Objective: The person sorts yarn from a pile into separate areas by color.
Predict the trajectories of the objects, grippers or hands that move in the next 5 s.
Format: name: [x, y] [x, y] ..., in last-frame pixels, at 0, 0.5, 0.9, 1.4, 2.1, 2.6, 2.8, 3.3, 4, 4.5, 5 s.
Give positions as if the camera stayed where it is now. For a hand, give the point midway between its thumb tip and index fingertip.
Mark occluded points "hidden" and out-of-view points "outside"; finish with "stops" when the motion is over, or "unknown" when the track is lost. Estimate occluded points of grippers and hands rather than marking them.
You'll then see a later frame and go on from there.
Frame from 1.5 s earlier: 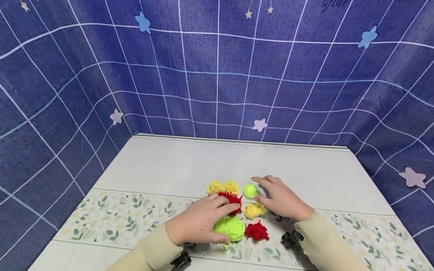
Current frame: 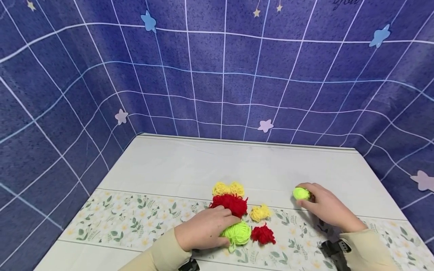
small neon green yarn ball: [301, 194] [323, 197] [338, 200] [341, 203] stops
large neon green yarn skein: [236, 233] [236, 233] [236, 233] [236, 233] [277, 210] [316, 202] [322, 200] [323, 201] [327, 201] [322, 203] [325, 200]
left hand: [231, 233] [231, 233] [231, 233] [230, 231] [269, 205] [306, 199] [311, 198] [313, 200] [318, 200] [312, 199] [273, 194]
right hand: [291, 194] [311, 197] [327, 201] [330, 203] [334, 201] [334, 200] [334, 200] [332, 199] [332, 201] [325, 193] [297, 193]

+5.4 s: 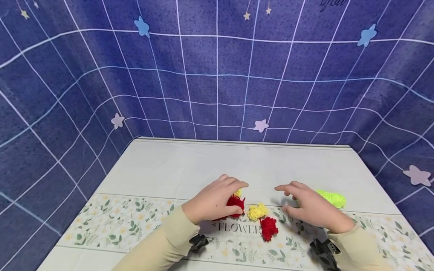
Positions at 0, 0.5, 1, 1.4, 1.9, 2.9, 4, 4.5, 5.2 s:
small red yarn bundle: [269, 228] [269, 228] [263, 226] [260, 228] [259, 207] [255, 159] stops
large red yarn bundle: [233, 206] [227, 203] [227, 203] [226, 206] [226, 207] [227, 209] [226, 202] [231, 164] [236, 159]
left hand: [241, 197] [226, 205] [223, 205] [221, 208] [221, 208] [222, 208] [220, 199] [224, 162] [228, 156]
right hand: [274, 198] [266, 220] [261, 229] [261, 231] [260, 210] [253, 161] [252, 160] [254, 162] [255, 163]

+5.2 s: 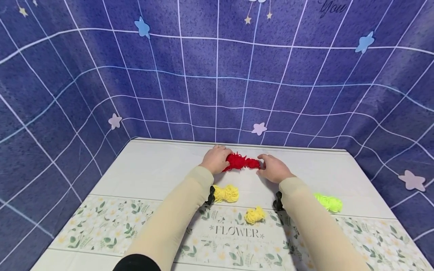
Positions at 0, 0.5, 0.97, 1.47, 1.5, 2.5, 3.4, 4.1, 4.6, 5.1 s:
large yellow yarn skein: [225, 193] [225, 193] [225, 193] [225, 193] [225, 193] [227, 194] [183, 182] [159, 180] [154, 179] [154, 181]
small yellow yarn bundle: [255, 216] [255, 216] [255, 216] [255, 216] [255, 216] [255, 214] [255, 213] [255, 211] [255, 213] [212, 194]
left hand: [226, 158] [227, 160] [226, 167] [224, 187] [224, 188] [220, 193] [176, 179] [151, 176] [146, 176] [147, 178]
right hand: [253, 165] [253, 165] [251, 167] [245, 194] [245, 196] [247, 216] [247, 215] [247, 213] [250, 211] [210, 194]

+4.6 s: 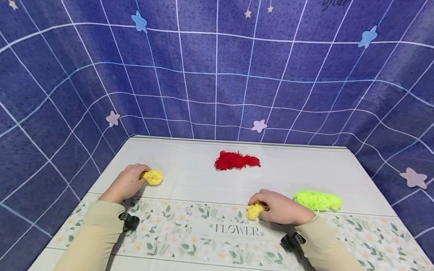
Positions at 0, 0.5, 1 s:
small yellow yarn bundle: [255, 212] [212, 192] [173, 181]
right hand: [250, 210] [210, 193] [171, 181]

